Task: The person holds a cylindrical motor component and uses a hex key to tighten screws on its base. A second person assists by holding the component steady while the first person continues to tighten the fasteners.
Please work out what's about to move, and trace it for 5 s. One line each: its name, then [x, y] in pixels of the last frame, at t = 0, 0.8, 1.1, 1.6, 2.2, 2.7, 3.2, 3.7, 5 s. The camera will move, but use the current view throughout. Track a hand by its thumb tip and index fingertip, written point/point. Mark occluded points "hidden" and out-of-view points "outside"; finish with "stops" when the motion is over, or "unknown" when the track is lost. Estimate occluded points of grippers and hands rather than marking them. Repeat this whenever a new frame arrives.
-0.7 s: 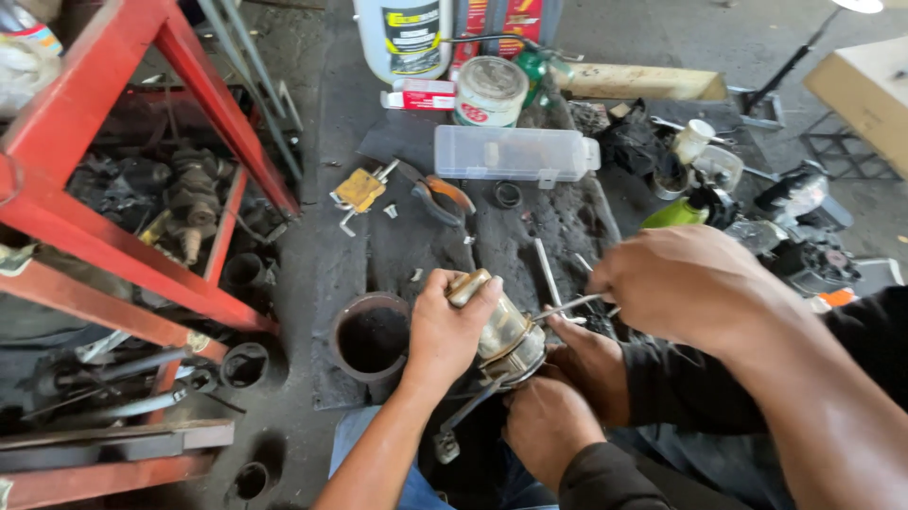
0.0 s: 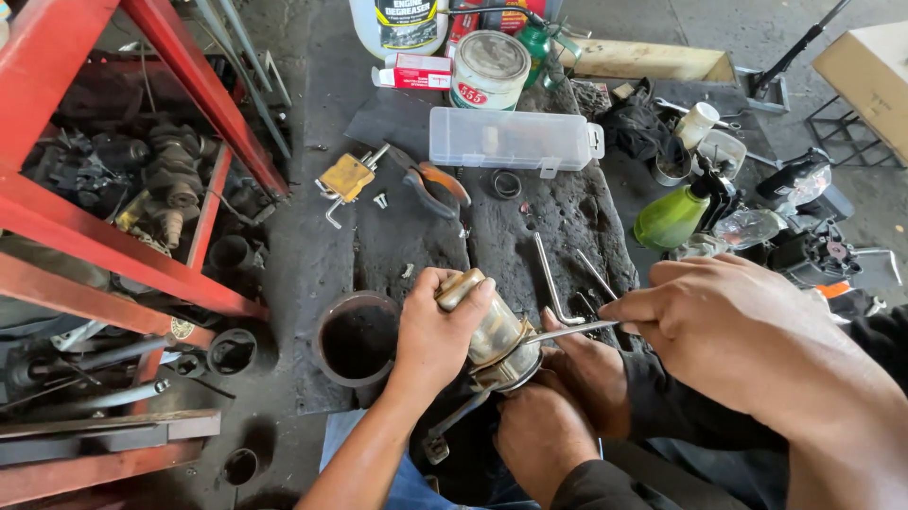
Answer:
green-handled screwdriver: [593, 326] [594, 321] [593, 320] [590, 304] [588, 300] [582, 305] [575, 299] [565, 296] [577, 283]
right hand: [651, 326]/[616, 321] [674, 326]/[607, 325] [673, 332]/[617, 330] [664, 306]/[599, 306] [641, 297]/[606, 309] [634, 308]/[619, 319] [608, 291]/[594, 307] [555, 307]/[566, 311] [551, 307]/[563, 305]

